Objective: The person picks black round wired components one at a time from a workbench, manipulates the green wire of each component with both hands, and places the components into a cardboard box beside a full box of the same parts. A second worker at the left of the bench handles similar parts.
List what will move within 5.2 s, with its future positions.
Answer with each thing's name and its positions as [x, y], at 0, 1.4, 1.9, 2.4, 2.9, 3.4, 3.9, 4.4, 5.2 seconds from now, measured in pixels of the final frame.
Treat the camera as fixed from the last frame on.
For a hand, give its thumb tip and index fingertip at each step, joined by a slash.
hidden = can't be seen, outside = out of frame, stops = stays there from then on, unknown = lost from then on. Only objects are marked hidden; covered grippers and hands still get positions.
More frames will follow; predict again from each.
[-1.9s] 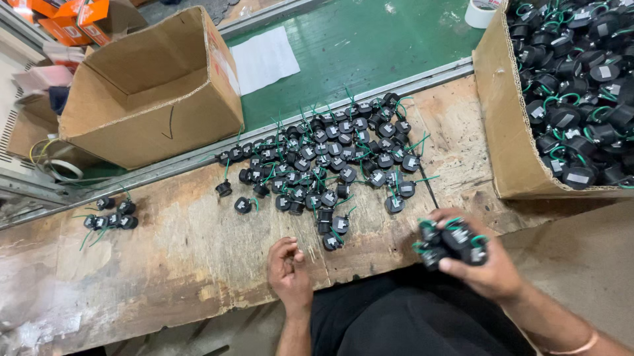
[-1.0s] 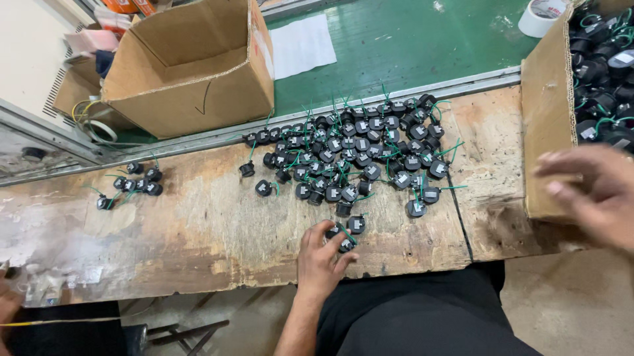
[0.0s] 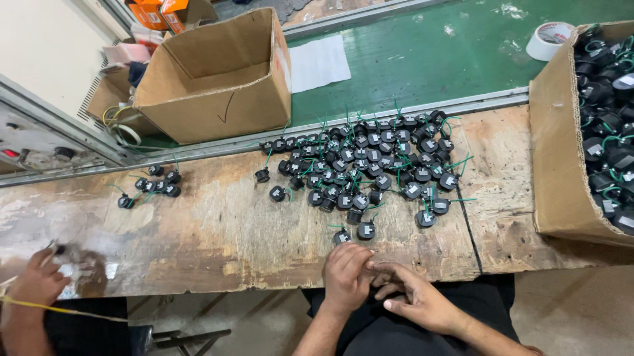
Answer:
black round component with green wire: hidden [405, 298] [405, 315] [409, 300] hidden hidden hidden hidden hidden
black round component with green wire: [342, 238] [342, 238] [342, 238] [343, 245] [404, 300] [401, 303] [407, 295] [416, 287] hidden
black round component with green wire: [366, 230] [366, 230] [366, 230] [366, 230] [366, 230] [366, 230] [363, 234] [348, 248] [395, 305]
left hand: [368, 258]/[367, 253] [400, 309]/[399, 298] [361, 290]/[350, 279] [350, 257]/[350, 247] [396, 295]/[403, 287] [393, 292]/[377, 289] [366, 244]/[352, 232] [351, 251]/[344, 241] [399, 294]/[383, 286]
right hand: [388, 306]/[376, 271] [399, 313]/[392, 257] [404, 330]/[383, 280] [402, 311]/[382, 280] [394, 313]/[389, 290] [394, 313]/[392, 295] [400, 306]/[388, 275] [402, 296]/[389, 281] [388, 316]/[386, 290]

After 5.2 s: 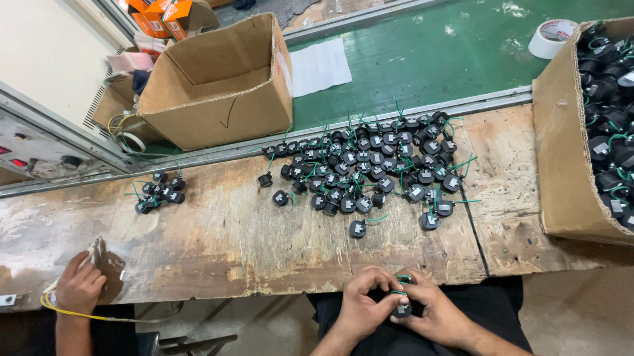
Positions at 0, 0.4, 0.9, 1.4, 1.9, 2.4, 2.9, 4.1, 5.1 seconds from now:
black round component with green wire: [401, 309] [429, 298] [433, 296] [424, 305] [431, 310] hidden hidden hidden hidden
black round component with green wire: [358, 229] [358, 229] [349, 242] [408, 296] [406, 299] hidden hidden hidden hidden
black round component with green wire: [318, 202] [318, 202] [318, 202] [318, 202] [318, 202] [318, 202] [320, 209] [409, 297] [408, 301]
black round component with green wire: [330, 209] [330, 209] [330, 209] [330, 209] [330, 209] [330, 209] [329, 221] [322, 213] [324, 232]
left hand: [405, 297]/[388, 290] [349, 240]/[338, 230] [348, 245]/[346, 236] [402, 291]/[407, 286] [393, 289]/[379, 276] [332, 228]/[321, 206] [337, 231]/[328, 223] [402, 297]/[403, 287] [333, 236]/[321, 224]
right hand: [394, 319]/[392, 293] [398, 311]/[415, 297] [402, 302]/[407, 287] [397, 316]/[397, 289] [405, 319]/[401, 292] [564, 158]/[582, 134] [564, 142]/[577, 121] [397, 314]/[395, 293] [399, 310]/[391, 298]

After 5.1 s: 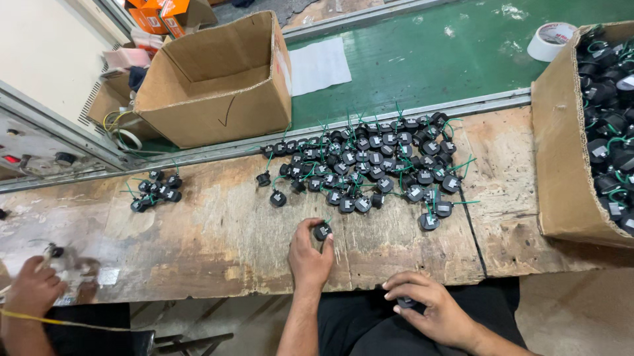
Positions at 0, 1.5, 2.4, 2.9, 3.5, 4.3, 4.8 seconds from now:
black round component with green wire: [322, 231] [404, 300] [416, 293] hidden hidden hidden hidden
black round component with green wire: [334, 198] [335, 197] [324, 244] [404, 298] [406, 303] [419, 293] [425, 297]
black round component with green wire: [346, 205] [346, 205] [346, 205] [346, 205] [346, 205] [366, 280] [404, 287]
left hand: [330, 236]/[319, 223] [346, 213]/[331, 188] [331, 239]/[327, 231] [403, 282]/[404, 276] [384, 279]/[372, 277] [369, 268]/[363, 257] [393, 297]/[389, 287]
right hand: [397, 311]/[388, 298] [398, 310]/[390, 288] [401, 299]/[396, 294] [393, 317]/[391, 286] [391, 316]/[397, 298] [393, 304]/[390, 277] [396, 304]/[398, 280]

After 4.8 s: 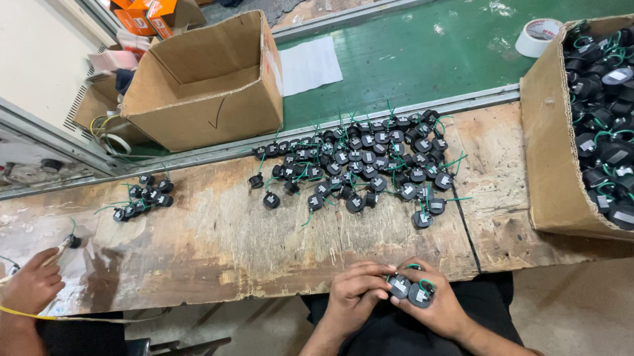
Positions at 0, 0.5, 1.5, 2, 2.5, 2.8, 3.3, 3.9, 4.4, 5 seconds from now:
black round component with green wire: [421, 295] [418, 300] outside hidden hidden hidden hidden hidden hidden hidden
black round component with green wire: [399, 287] [396, 293] outside hidden hidden hidden hidden hidden hidden hidden
black round component with green wire: [315, 202] [315, 202] [320, 204] [310, 227] [401, 279] [397, 291] [410, 288] hidden hidden hidden
black round component with green wire: [323, 189] [323, 189] [323, 189] [323, 189] [323, 189] [323, 189] [322, 190] [399, 280] [397, 293] [407, 290]
left hand: [390, 295]/[385, 286] [377, 285]/[363, 274] [311, 218]/[309, 205] [289, 230]/[283, 225] [380, 273]/[383, 265] [397, 288]/[378, 284] [331, 208]/[335, 197] [385, 264]/[385, 262] [395, 279]/[377, 280] [330, 215]/[329, 211]
right hand: [392, 302]/[394, 278] [393, 312]/[390, 286] outside [606, 138]/[606, 124] [388, 302]/[381, 268] [393, 308]/[393, 290] [397, 302]/[395, 282] [388, 298]/[391, 255] [387, 306]/[390, 286] [395, 300]/[386, 277]

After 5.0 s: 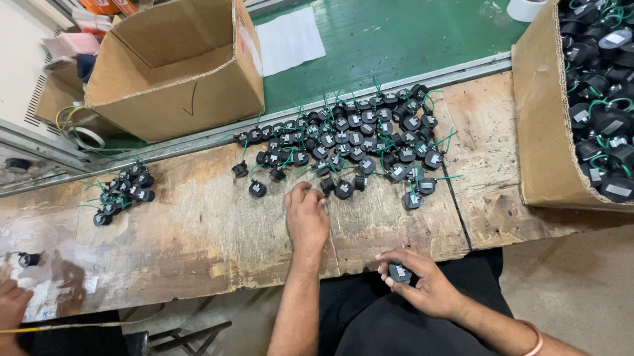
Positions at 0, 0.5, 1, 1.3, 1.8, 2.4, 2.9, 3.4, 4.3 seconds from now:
black round component with green wire: [328, 185] [393, 279] [388, 280] [414, 269] [418, 265] [412, 273] [413, 279] [423, 257] [427, 262]
black round component with green wire: [344, 189] [344, 189] [344, 189] [343, 188] [372, 247] [391, 268] [390, 273] [404, 246] [410, 247]
black round component with green wire: [322, 168] [322, 168] [322, 168] [322, 168] [322, 168] [322, 168] [322, 168] [327, 197] [387, 257]
left hand: [321, 200]/[320, 197] [389, 254]/[385, 248] [392, 270]/[376, 265] [349, 203]/[340, 198] [375, 240]/[367, 231] [381, 274]/[378, 261] [334, 203]/[330, 207] [313, 200]/[313, 193] [380, 246]/[371, 246]
right hand: [389, 281]/[379, 260] [377, 294]/[378, 260] [383, 290]/[381, 266] [389, 281]/[402, 268] [388, 275]/[389, 240] [386, 284]/[382, 263] [385, 288]/[382, 265] [399, 256]/[396, 227] [390, 261]/[393, 233]

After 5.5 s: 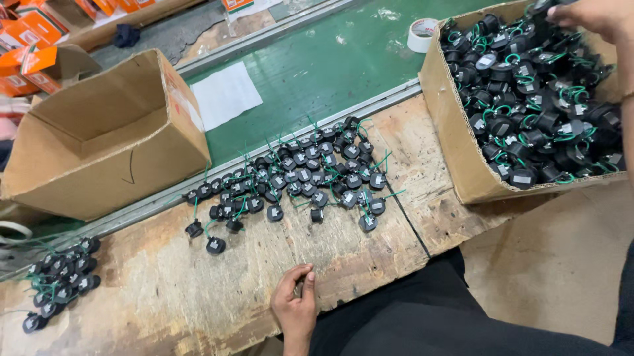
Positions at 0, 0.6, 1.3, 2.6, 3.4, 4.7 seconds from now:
black round component with green wire: [274, 213] [274, 213] [286, 207] [380, 297] [389, 288] hidden
black round component with green wire: [317, 215] [317, 215] [317, 215] [317, 215] [294, 246] [372, 294]
left hand: [310, 273]/[307, 269] [313, 277]/[309, 274] [297, 230]/[288, 218] [357, 287]/[342, 289] [306, 248]/[296, 235] [306, 202]/[299, 193]

